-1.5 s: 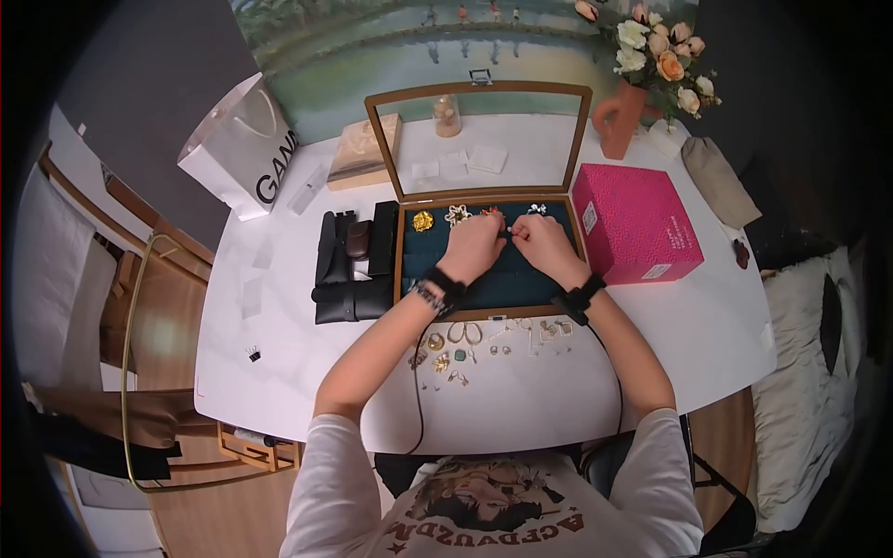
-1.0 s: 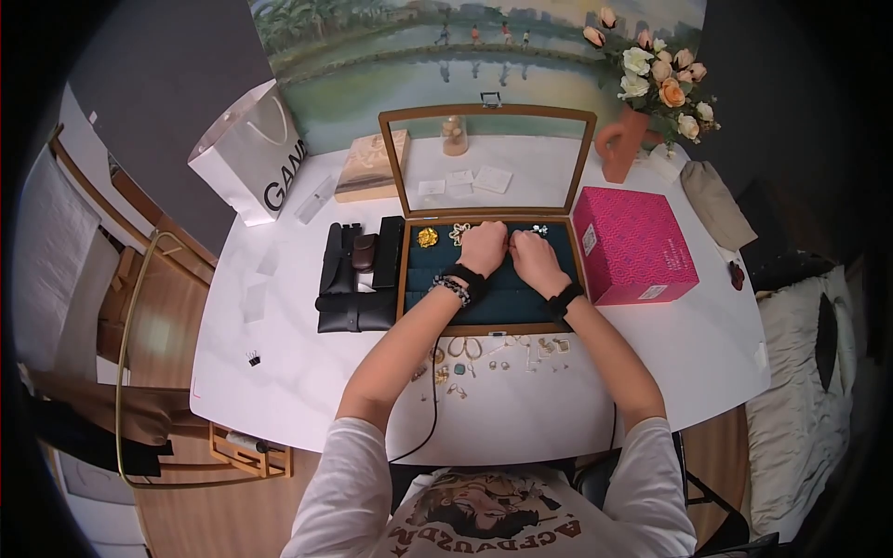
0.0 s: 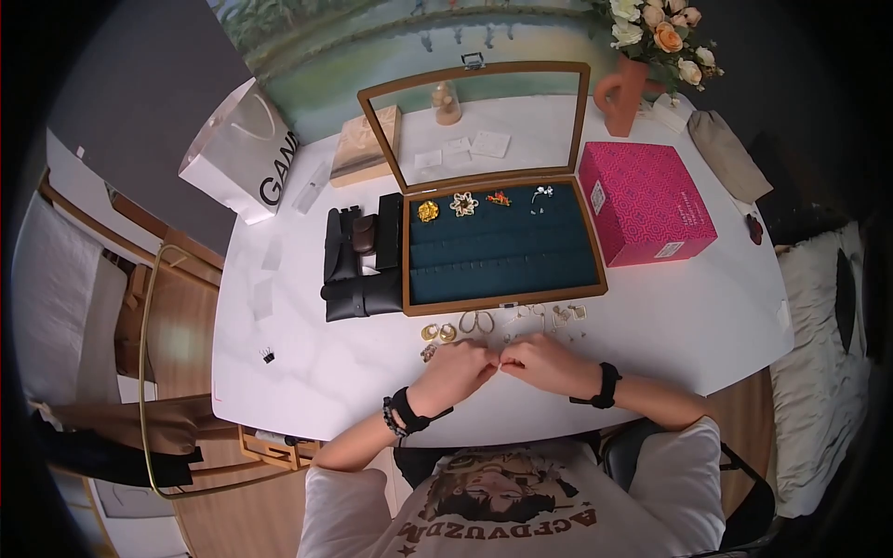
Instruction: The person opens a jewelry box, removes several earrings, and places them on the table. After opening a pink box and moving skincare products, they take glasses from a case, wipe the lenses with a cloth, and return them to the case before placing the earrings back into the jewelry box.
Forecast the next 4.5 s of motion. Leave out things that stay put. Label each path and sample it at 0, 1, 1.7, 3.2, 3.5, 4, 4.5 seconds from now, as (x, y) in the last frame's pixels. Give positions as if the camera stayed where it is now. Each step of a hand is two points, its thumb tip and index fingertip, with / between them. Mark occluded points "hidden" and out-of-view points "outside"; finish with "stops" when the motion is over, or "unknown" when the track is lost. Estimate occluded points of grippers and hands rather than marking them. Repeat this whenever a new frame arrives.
left hand: (493, 370)/(493, 366) (532, 210)/(527, 208) (523, 196)/(521, 196) (504, 323)/(497, 315) (427, 221)/(421, 206) (432, 217)/(420, 202) (432, 210)/(417, 205)
right hand: (508, 366)/(509, 364) (545, 207)/(545, 208) (547, 204)/(549, 205) (560, 251)/(556, 242) (550, 353)/(549, 352) (526, 311)/(531, 312) (462, 205)/(465, 200)

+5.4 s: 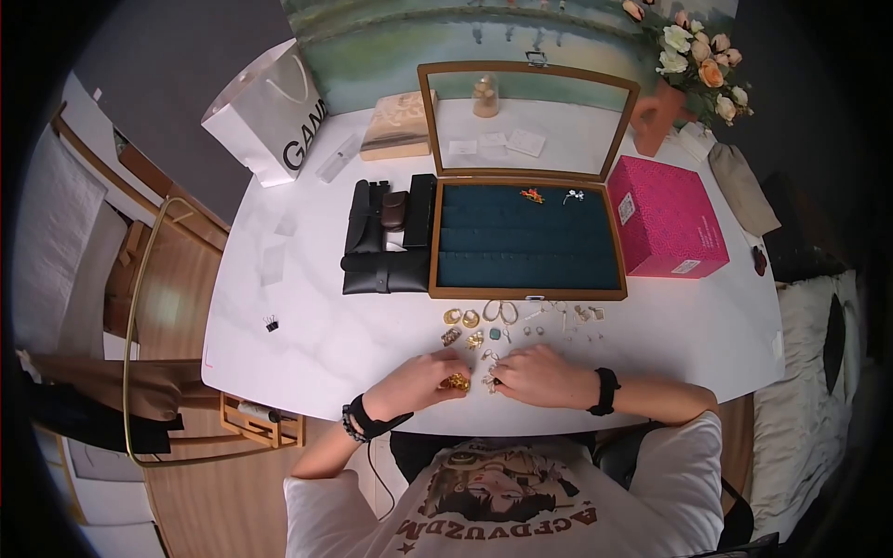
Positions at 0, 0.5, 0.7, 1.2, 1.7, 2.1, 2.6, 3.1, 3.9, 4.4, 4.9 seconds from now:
gold flower brooch: (455, 381) (466, 367) stops
orange-red brooch: (532, 195) (532, 195) (532, 195) (534, 196) (532, 193) (538, 313) (539, 362) stops
silver pearl sprig brooch: (573, 195) (573, 195) (573, 195) (572, 195) (574, 188) (568, 311) (564, 356) stops
pink patterned box lid: (667, 216) (667, 216) (667, 216) (667, 216) (667, 216) (667, 216) (667, 216) (667, 216) (673, 220) (680, 217) (686, 217)
left hand: (463, 393)/(465, 380) (479, 379)/(477, 369) (477, 373)/(470, 359) (529, 208)/(528, 195) (539, 199)/(533, 186) (545, 323)/(544, 309) (550, 373)/(546, 356) (606, 313)/(605, 280) (668, 215)/(637, 203) (676, 238)/(633, 196) (684, 241)/(644, 193)
right hand: (501, 387)/(509, 376) (508, 378)/(515, 370) (526, 357)/(534, 349) (580, 206)/(580, 203) (579, 191)/(582, 190) (580, 311)/(581, 310) (579, 366)/(582, 355) (702, 261)/(703, 257) (731, 225)/(706, 226) (751, 225)/(718, 221) (758, 233)/(724, 225)

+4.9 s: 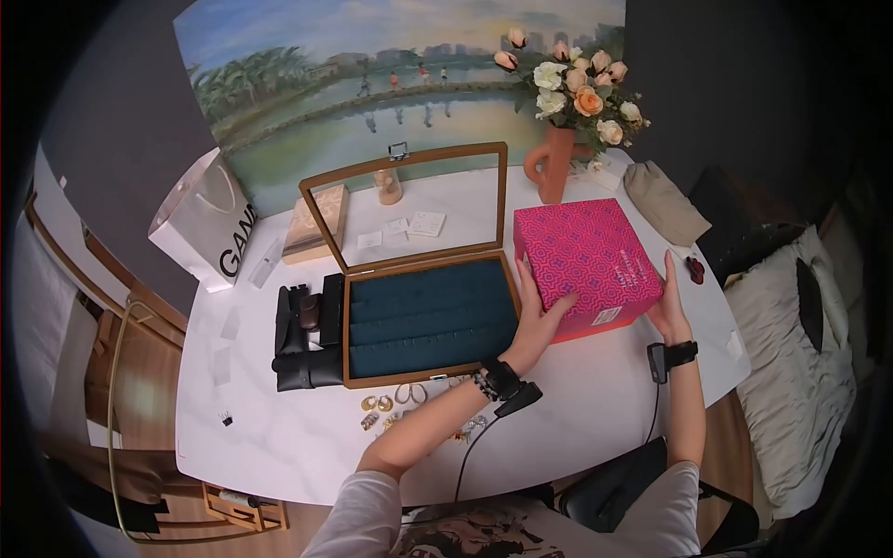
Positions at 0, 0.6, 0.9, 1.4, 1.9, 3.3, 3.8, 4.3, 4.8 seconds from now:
pink patterned box lid: (586, 261) (593, 263) (598, 259) (659, 238) (670, 258) (655, 264) (658, 268) (657, 279) (657, 279)
black glasses case with strap and stud: (307, 370) (307, 370) (307, 370) (307, 370) (307, 370) (307, 370) (307, 370) (310, 373) (343, 386)
left hand: (570, 293)/(525, 255) (577, 291)/(532, 246) (578, 289)/(535, 243) (584, 300)/(561, 252) (549, 362)/(564, 320) (402, 379)/(399, 333) (315, 348)/(311, 327) (314, 395)/(308, 356) (355, 406)/(340, 360)
right hand: (669, 252)/(631, 256) (681, 255)/(636, 258) (686, 258)/(643, 256) (731, 265)/(712, 249) (669, 257)/(679, 255) (611, 253)/(623, 256) (613, 251)/(623, 255) (639, 248)/(628, 237) (402, 376)/(403, 353)

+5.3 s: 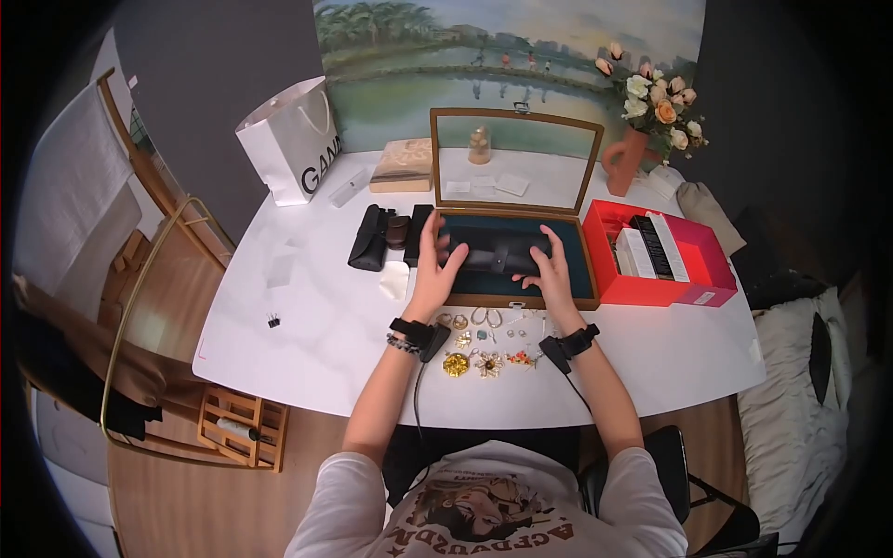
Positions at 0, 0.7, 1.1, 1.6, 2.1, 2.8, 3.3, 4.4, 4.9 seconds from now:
black glasses case with strap and stud: (494, 254) (498, 268) (502, 272) (501, 273) (492, 280) (479, 259) (488, 259) (471, 243) (387, 255)
purple thin-framed glasses: hidden hidden hidden hidden hidden hidden hidden (476, 224) (500, 205)
pale yellow lens cloth: hidden hidden hidden hidden hidden hidden hidden (487, 230) (513, 231)
left hand: (466, 251)/(438, 213) (472, 260)/(475, 251) (478, 263)/(489, 260) (495, 273)/(499, 263) (489, 273)/(492, 270) (454, 247)/(466, 250) (459, 249)/(477, 258) (443, 242)/(465, 247) (348, 259)/(363, 255)
right hand: (534, 246)/(540, 227) (514, 283)/(532, 238) (509, 292)/(514, 260) (507, 290)/(511, 265) (508, 273)/(512, 265) (508, 244)/(502, 239) (512, 274)/(497, 269) (501, 238)/(504, 235) (521, 218)/(518, 219)

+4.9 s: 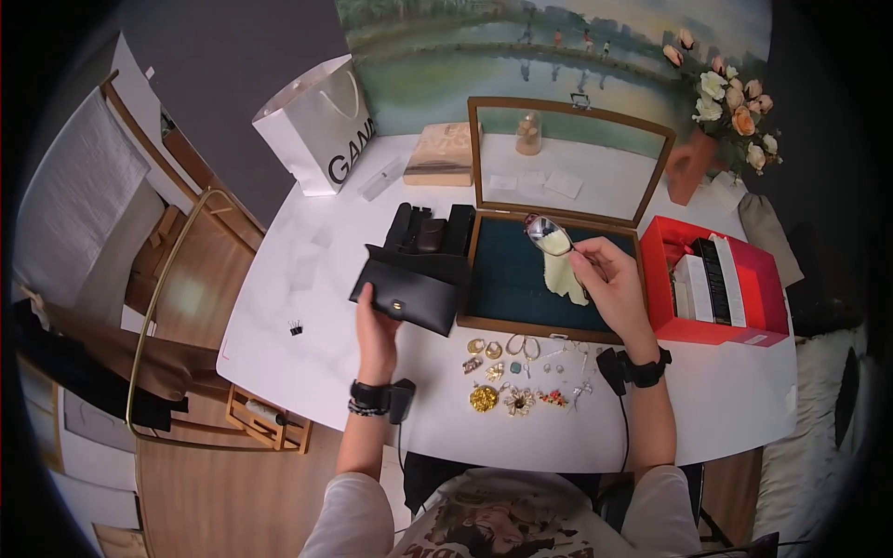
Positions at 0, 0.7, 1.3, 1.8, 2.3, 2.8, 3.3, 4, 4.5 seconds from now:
black glasses case with strap and stud: (409, 290) (379, 324) stops
black flap sunglasses case: (406, 229) (406, 229) (406, 229) (406, 229) (406, 229) (406, 229) (406, 229) (403, 242) (445, 192)
purple thin-framed glasses: (550, 236) (423, 269) (401, 279) (404, 303) (390, 322) (409, 315) (419, 324) stops
pale yellow lens cloth: (562, 271) (435, 303) (401, 310) (324, 326) (347, 327) (348, 324) (353, 274) hidden hidden
left hand: (367, 284)/(386, 275) (349, 321)/(325, 315) (392, 319)/(390, 300) (310, 304)/(317, 315) (345, 319)/(346, 318) (347, 324)/(345, 313) (348, 266)/(344, 264) (410, 250)/(387, 249) (444, 223)/(416, 183)
right hand: (574, 256)/(570, 254) (439, 280)/(436, 284) (407, 282)/(405, 283) (406, 309)/(411, 310) (388, 323)/(387, 326) (412, 321)/(418, 315) (431, 324)/(435, 317) (488, 316)/(485, 311) (525, 269)/(520, 264)

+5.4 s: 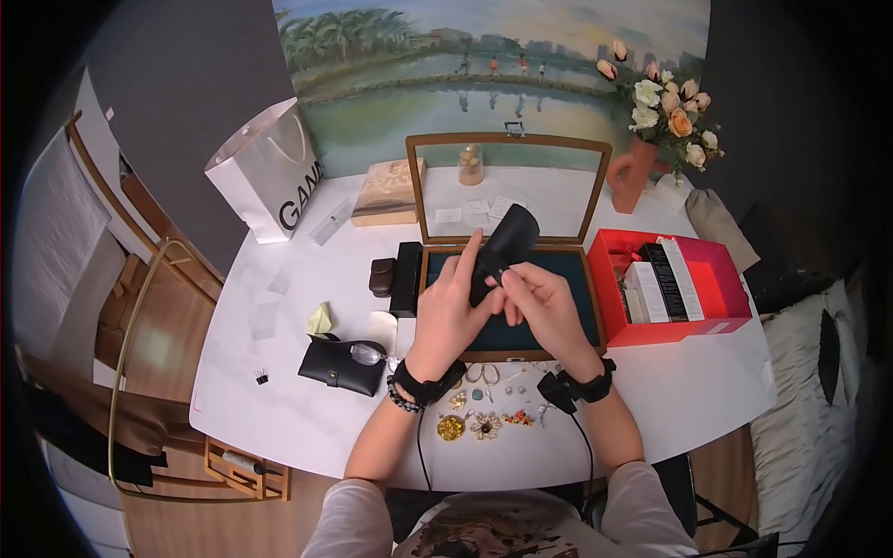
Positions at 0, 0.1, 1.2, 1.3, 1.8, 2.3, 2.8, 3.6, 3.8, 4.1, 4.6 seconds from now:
black flap sunglasses case: (504, 250) (505, 244) (504, 266) (501, 270) (469, 298) (488, 282) (511, 273) (501, 283) (499, 285) (500, 282) (501, 276)
dark sunglasses with red arms: hidden hidden (510, 271) (514, 275) (463, 303) (459, 290) (435, 281) (343, 282) (344, 288) (340, 292) (330, 305)
left hand: (491, 290)/(480, 232) (501, 285)/(475, 227) (453, 269)/(456, 251) (481, 287)/(480, 266) (484, 301)/(472, 278) (478, 287)/(477, 276) (447, 290)/(459, 272) (340, 274)/(329, 278) (345, 279)/(333, 280) (370, 244)/(349, 231) (500, 280)/(473, 238)
right hand: (505, 275)/(495, 294) (511, 269)/(500, 261) (512, 288)/(554, 227) (514, 291)/(558, 229) (481, 327)/(507, 248) (507, 294)/(529, 240) (533, 272)/(549, 235) unknown

